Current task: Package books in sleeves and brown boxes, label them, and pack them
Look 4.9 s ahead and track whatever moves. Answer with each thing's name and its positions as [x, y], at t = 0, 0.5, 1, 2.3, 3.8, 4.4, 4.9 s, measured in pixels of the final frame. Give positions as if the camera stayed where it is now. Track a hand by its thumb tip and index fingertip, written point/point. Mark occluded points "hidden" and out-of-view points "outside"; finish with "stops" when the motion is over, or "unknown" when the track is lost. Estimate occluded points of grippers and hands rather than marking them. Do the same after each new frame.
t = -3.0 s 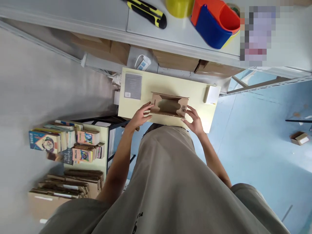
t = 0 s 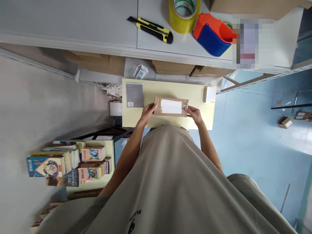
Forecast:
small brown cardboard box: [171, 107] [171, 106] [170, 108] [170, 108] hidden [164, 107] [168, 114]
orange and blue tape dispenser: [214, 34] [214, 34] [214, 34] [163, 101] [162, 106] [164, 110] [161, 110]
left hand: [159, 104]/[157, 106] [158, 103]/[157, 103] [166, 86]/[160, 78] [154, 107]/[157, 105] unknown
right hand: [185, 107]/[183, 107] [185, 106]/[184, 106] [197, 90]/[199, 84] [158, 110]/[168, 107] [159, 110]/[170, 113] [157, 114]/[172, 115] [155, 115]/[165, 110]

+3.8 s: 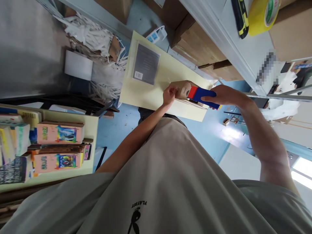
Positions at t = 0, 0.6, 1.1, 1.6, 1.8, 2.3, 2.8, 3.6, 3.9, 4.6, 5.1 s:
small brown cardboard box: hidden [189, 95] [194, 104] [197, 101] [199, 99] [202, 99] [195, 100] [194, 100] [192, 99] [196, 100] [226, 107]
orange and blue tape dispenser: [203, 96] [202, 100] [199, 99] [198, 101] [198, 100] [197, 99] [193, 103] [207, 115] [200, 113] [198, 111] [219, 93]
right hand: [200, 99]/[212, 105] [196, 102]/[207, 107] [193, 103]/[200, 100] [196, 105]/[198, 102] [197, 103]/[197, 101] [197, 100]/[196, 99] [194, 104]/[193, 105] [207, 117]/[210, 118] [201, 115]/[203, 116] [199, 114]/[199, 113] [221, 100]/[219, 97]

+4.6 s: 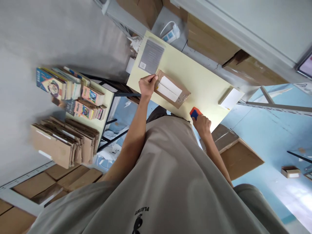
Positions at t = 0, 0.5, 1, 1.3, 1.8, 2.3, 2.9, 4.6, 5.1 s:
small brown cardboard box: [171, 90] [172, 91] [172, 91] [172, 91] [170, 89] [179, 72] [177, 85] [179, 92] [179, 92]
orange and blue tape dispenser: [196, 115] [220, 91] outside [304, 16] stops
gray book in a clear sleeve: [151, 57] [151, 57] [151, 57] [151, 57] [151, 57] [151, 57] [151, 57] [151, 58] [144, 52]
left hand: [158, 74]/[159, 78] [171, 69]/[166, 60] [258, 74]/[290, 44] [182, 73]/[181, 62] [163, 85]/[159, 86] [160, 80]/[162, 79] [164, 77]/[165, 76] [146, 66]/[147, 62] unknown
right hand: [194, 118]/[199, 119] [216, 99]/[220, 98] [306, 22]/[295, 14] [263, 49]/[284, 27] [183, 96]/[189, 97] [191, 100]/[193, 98] [192, 96]/[192, 97] [149, 61]/[156, 65] [143, 57]/[146, 56]

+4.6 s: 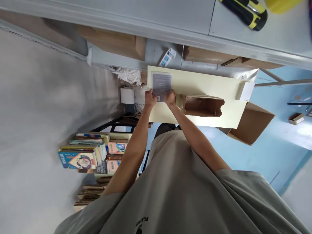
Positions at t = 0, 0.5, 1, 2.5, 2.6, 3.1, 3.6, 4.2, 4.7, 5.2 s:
small brown cardboard box: [202, 106] [202, 106] [202, 106] [198, 103] [199, 104] [199, 103] [197, 102] [197, 102] [195, 100] [203, 104]
gray book in a clear sleeve: [161, 86] [156, 85] [177, 99] [202, 104] [201, 104] [201, 104] [201, 104] [201, 104] hidden hidden
right hand: [161, 90]/[166, 89] [155, 89]/[157, 87] [187, 110]/[184, 104] [213, 108]/[212, 102] [218, 108]/[215, 102] [219, 104]/[217, 100] [212, 105]/[211, 98] [211, 105]/[216, 91] [211, 102]/[210, 100] [222, 107]/[219, 106]

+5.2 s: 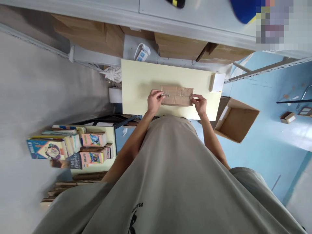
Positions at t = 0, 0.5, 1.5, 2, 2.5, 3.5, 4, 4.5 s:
orange and blue tape dispenser: [246, 9] [246, 9] [196, 64] [175, 89] [173, 92] [169, 100] [170, 97] [172, 98]
left hand: [163, 96]/[164, 93] [165, 92]/[165, 87] [190, 86]/[184, 83] [170, 98]/[168, 99] [157, 93]/[158, 98] [161, 93]/[159, 97] [164, 93]/[163, 97] [165, 97]/[162, 93]
right hand: [190, 96]/[190, 97] [191, 94]/[192, 97] [196, 76]/[199, 71] [171, 99]/[175, 97] unknown

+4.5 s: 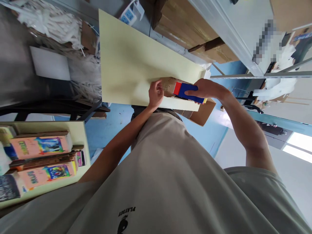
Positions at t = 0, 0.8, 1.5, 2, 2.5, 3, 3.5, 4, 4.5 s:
small brown cardboard box: [173, 88] [185, 92] [181, 91] [180, 90] [182, 91] [185, 93] [190, 93] [194, 93] [195, 94]
orange and blue tape dispenser: [190, 92] [188, 94] [194, 95] [188, 93] [188, 94] [212, 97] [206, 97] [200, 97] [200, 90]
left hand: [167, 88]/[162, 82] [182, 91]/[178, 88] [175, 94]/[173, 87] [171, 86]/[165, 87] [171, 86]/[167, 86] [172, 86]/[166, 87] [174, 86]/[170, 91] [175, 86]/[169, 94] [179, 83]/[170, 79]
right hand: [182, 94]/[192, 97] [180, 97]/[191, 97] [187, 97]/[195, 98] [184, 96]/[186, 92] [186, 96]/[185, 92] [210, 99]/[209, 100] [204, 99]/[204, 98] [198, 100]/[200, 98] [200, 94]/[201, 92]

